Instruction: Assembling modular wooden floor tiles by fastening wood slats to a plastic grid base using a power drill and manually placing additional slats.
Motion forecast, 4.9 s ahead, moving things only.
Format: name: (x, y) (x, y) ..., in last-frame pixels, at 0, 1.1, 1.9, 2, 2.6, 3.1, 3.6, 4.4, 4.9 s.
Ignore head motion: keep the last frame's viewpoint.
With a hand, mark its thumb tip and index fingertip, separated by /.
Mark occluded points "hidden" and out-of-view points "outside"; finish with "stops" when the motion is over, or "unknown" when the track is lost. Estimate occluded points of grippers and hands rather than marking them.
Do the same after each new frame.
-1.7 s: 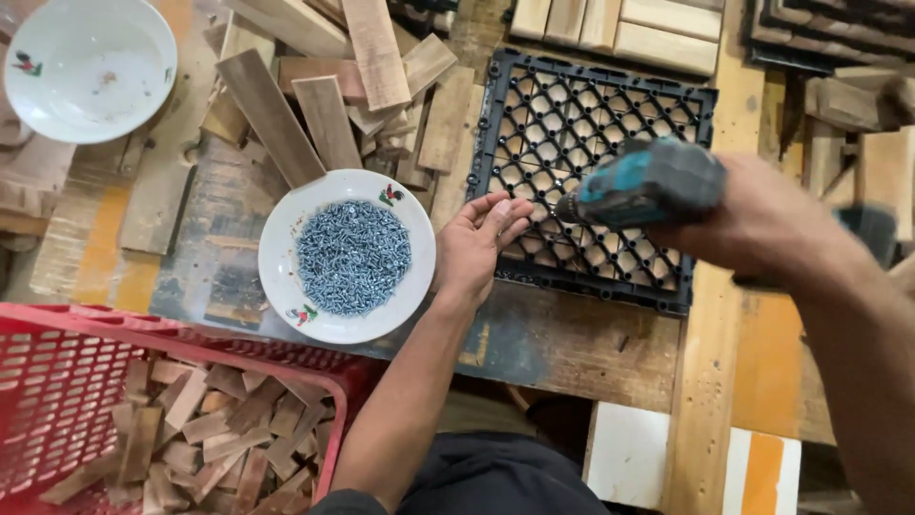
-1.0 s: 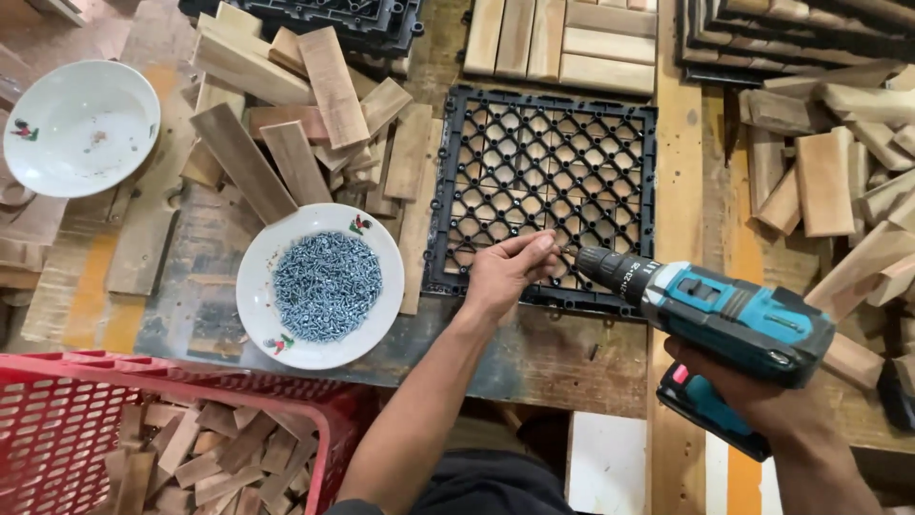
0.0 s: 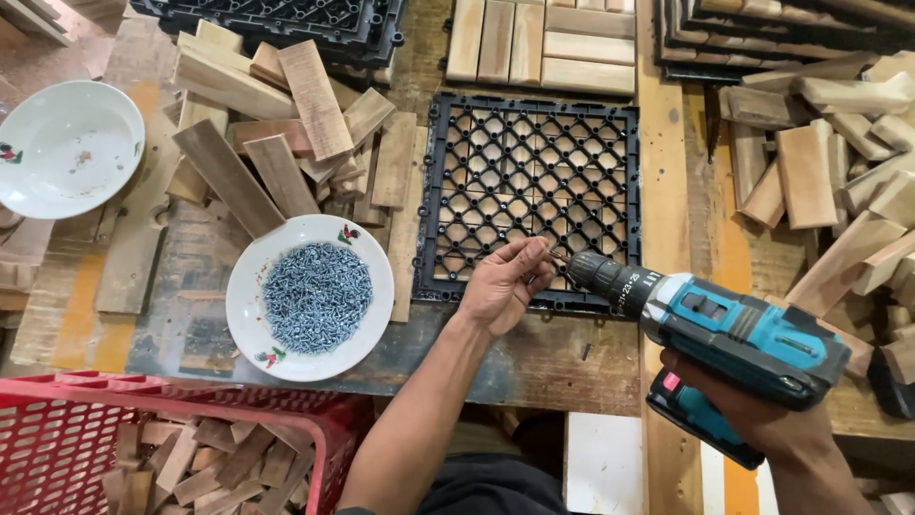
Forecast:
teal cordless drill: (726, 336) (753, 309) (777, 356) (758, 330) (690, 259) (735, 245) stops
wood tile with black grid base: (532, 200) (532, 200) (532, 200) (532, 200) (532, 200) (540, 196) (542, 183) (584, 20) (572, 39)
left hand: (536, 249)/(542, 243) (545, 278)/(558, 286) (457, 272)/(471, 280) (384, 270)/(400, 260) (340, 289)/(337, 265) (480, 306)/(489, 230) (458, 277)/(482, 212) (478, 65)/(444, 44) (459, 83)/(444, 84)
right hand: (670, 353)/(682, 320) (699, 339)/(735, 284) (712, 368)/(749, 319) (721, 340)/(752, 298) (681, 265)/(675, 213) (654, 299)/(647, 230) (649, 298)/(592, 214) (621, 110)/(639, 89) (670, 120)/(672, 121)

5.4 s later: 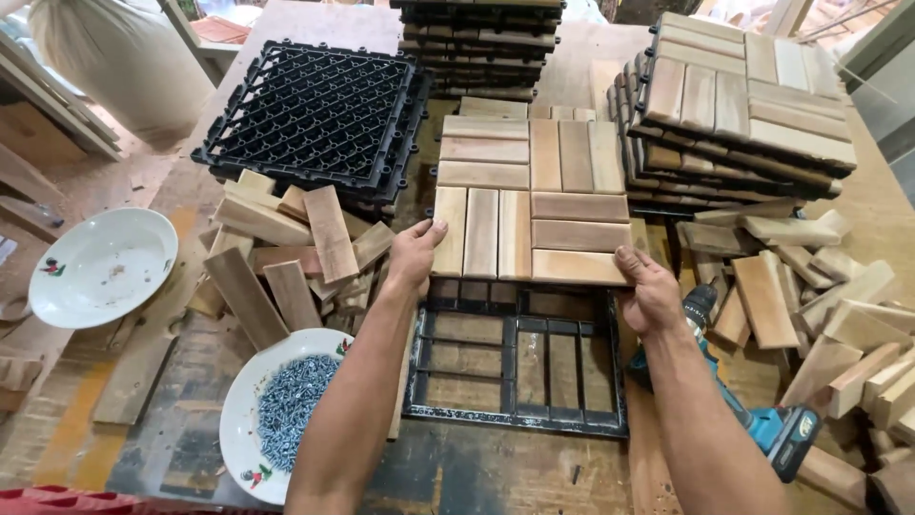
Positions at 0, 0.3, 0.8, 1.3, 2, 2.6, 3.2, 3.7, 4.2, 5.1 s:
wood tile with black grid base: (530, 196) (523, 208) (531, 146) stops
pinkish tan wood slat: (330, 233) (330, 233) (330, 233) (330, 233) (330, 233) (367, 237) (451, 323) (458, 325) (463, 326) (472, 326)
reddish brown wood slat: (289, 259) (289, 259) (289, 259) (289, 259) (289, 259) (289, 259) (289, 259) (294, 257) (448, 355) (463, 361)
pale beige wood slat: hidden hidden hidden hidden hidden hidden hidden hidden (356, 335) (411, 303)
left hand: (444, 220)/(436, 217) (467, 288)/(429, 222) (466, 201)/(446, 162) (452, 209)/(450, 186) (475, 277)/(463, 237) (374, 257)/(361, 242) (438, 343)/(444, 309) (370, 267)/(364, 235) (461, 356)/(439, 298) (404, 328)/(403, 295)
right hand: (621, 247)/(619, 245) (583, 299)/(617, 252) (582, 210)/(605, 186) (585, 255)/(593, 208) (578, 282)/(585, 237) (471, 338)/(467, 289) (482, 344)/(469, 325) (467, 363)/(477, 320) (469, 394)/(474, 328) (467, 395)/(482, 330)

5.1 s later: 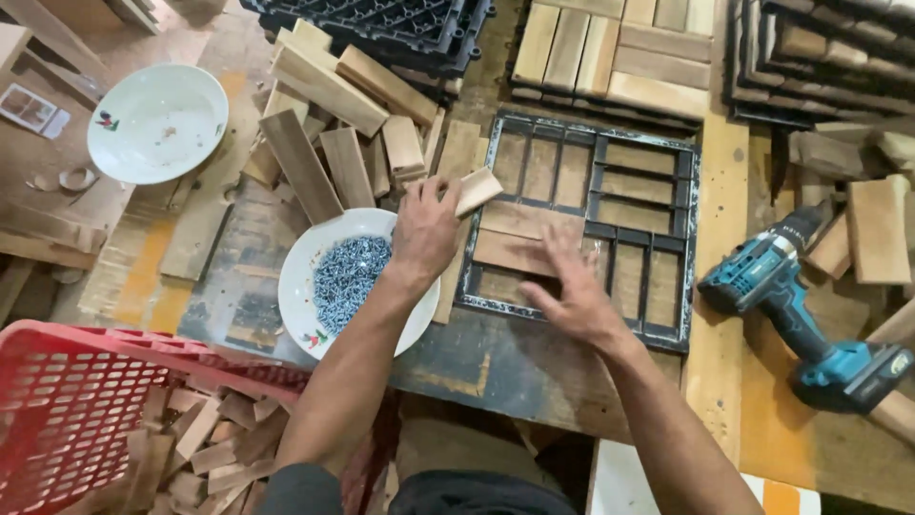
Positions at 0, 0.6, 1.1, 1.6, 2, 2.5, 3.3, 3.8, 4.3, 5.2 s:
pale beige wood slat: (465, 195) (525, 291) stops
cream wood slat: (403, 143) (403, 143) (396, 137) (515, 230) (575, 152) (582, 158) (578, 166) stops
tan wood slat: (457, 154) (457, 154) (457, 154) (457, 154) (457, 154) (457, 154) (537, 150) (551, 149) (546, 163) (546, 163)
light wood slat: hidden hidden hidden (404, 160) (404, 160) (404, 160) (404, 160) (404, 160) (404, 160) (513, 154)
left hand: (455, 220)/(457, 184) (531, 333)/(528, 269) (438, 165)/(397, 126) (502, 231)/(507, 224) (579, 175)/(573, 149) (583, 167)/(582, 146) (560, 178)/(541, 163) (569, 149)/(569, 135) (498, 149)/(481, 137) (536, 166)/(498, 170)
right hand: (518, 291)/(540, 227) (522, 344)/(536, 286) (512, 342)/(536, 276) (523, 282)/(539, 226) (550, 225)/(565, 184) (541, 221)/(569, 178) stops

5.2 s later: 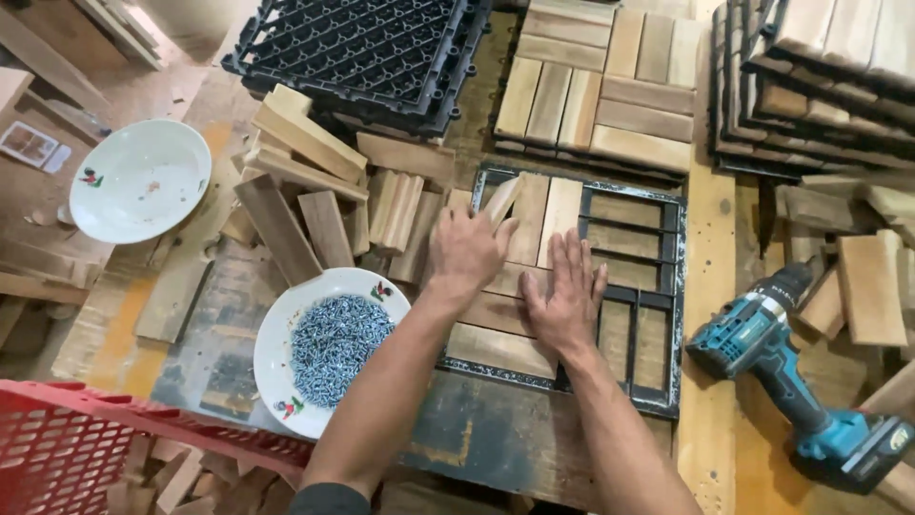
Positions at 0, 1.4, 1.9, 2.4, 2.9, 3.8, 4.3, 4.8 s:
golden brown wood slat: (406, 157) (398, 153) (582, 239) (613, 262) (612, 265) (598, 263) stops
yellowish wood slat: (310, 139) (310, 139) (310, 139) (310, 139) (310, 139) (308, 148) (591, 242) (619, 234)
left hand: (518, 221)/(481, 222) (445, 172)/(458, 139) (578, 199)/(553, 177) (592, 291)/(579, 230) (603, 316)/(590, 254) (320, 158)/(253, 138) (584, 233)/(566, 206) (591, 260)/(590, 204)
right hand: (522, 278)/(553, 236) (524, 277)/(553, 235) (546, 287)/(612, 222) (651, 293)/(625, 263) (626, 293)/(618, 262) (584, 292)/(613, 239) (598, 278)/(592, 235) (613, 261)/(623, 252)

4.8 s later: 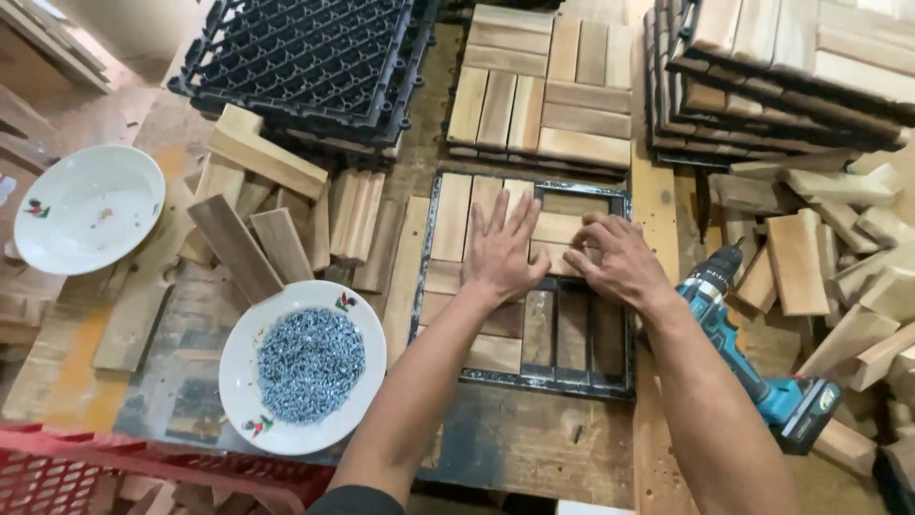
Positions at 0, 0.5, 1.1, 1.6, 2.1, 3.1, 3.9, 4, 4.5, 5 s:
tan wood slat: (365, 215) (365, 215) (365, 215) (365, 215) (370, 193) (516, 250) (560, 192) (563, 197) (576, 202) (576, 202)
cream wood slat: (347, 212) (347, 212) (347, 212) (347, 212) (348, 191) (492, 229) (500, 230) (500, 229) (509, 232) (544, 320)
left hand: (544, 256)/(539, 202) (536, 270)/(549, 221) (531, 262)/(542, 224) (531, 258)/(544, 223) (369, 204)/(362, 204) (514, 228)/(483, 222) (521, 232)/(498, 221) (518, 231)/(498, 220) (516, 226)/(510, 223) (542, 249)/(532, 216)
right hand: (565, 255)/(575, 246) (557, 244)/(567, 210) (556, 228)/(562, 218) (545, 214)/(577, 183) (543, 233)/(572, 202) (541, 258)/(539, 218) (565, 196)/(570, 183) (567, 203)/(572, 190) (547, 261)/(543, 241) (551, 353)/(543, 320)

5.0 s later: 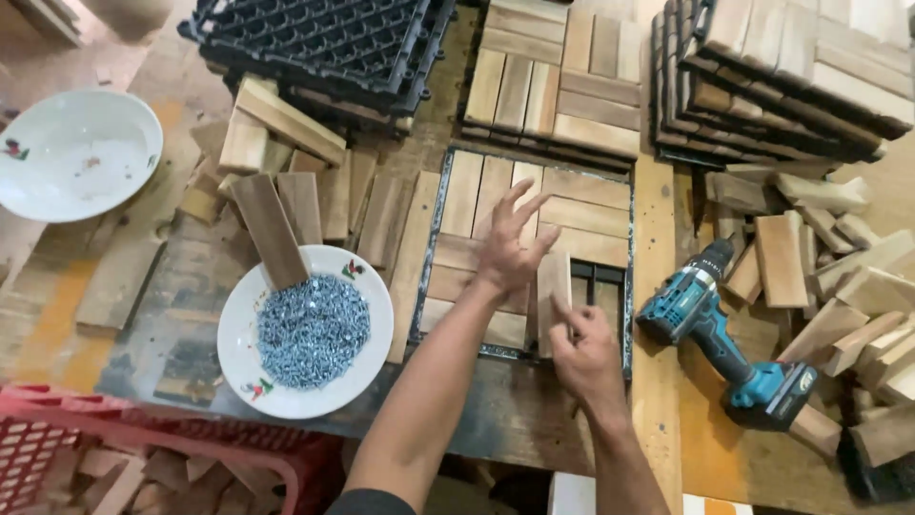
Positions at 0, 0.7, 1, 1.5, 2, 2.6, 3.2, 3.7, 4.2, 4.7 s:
dark brown wood slat: (269, 230) (269, 230) (269, 230) (246, 210) (427, 274) (592, 309) (600, 323) stops
grayish tan wood slat: (299, 207) (299, 207) (299, 207) (299, 207) (299, 207) (299, 207) (299, 207) (328, 165) (620, 322) (640, 322)
left hand: (557, 228)/(548, 195) (545, 294)/(551, 260) (514, 310)/(550, 280) (296, 212)/(196, 188) (463, 258)/(399, 192) (594, 323)/(583, 274) (482, 214)/(467, 191) (353, 170)/(301, 105) (627, 309)/(617, 269) (601, 269)/(599, 240)
right hand: (556, 331)/(550, 299) (533, 348)/(533, 307) (538, 321)/(576, 267) (538, 252)/(562, 207) (447, 345)/(496, 273) (557, 367)/(583, 330) (556, 279)/(582, 244) (544, 305)/(565, 270) (584, 375)/(616, 340) (629, 357)/(647, 336)

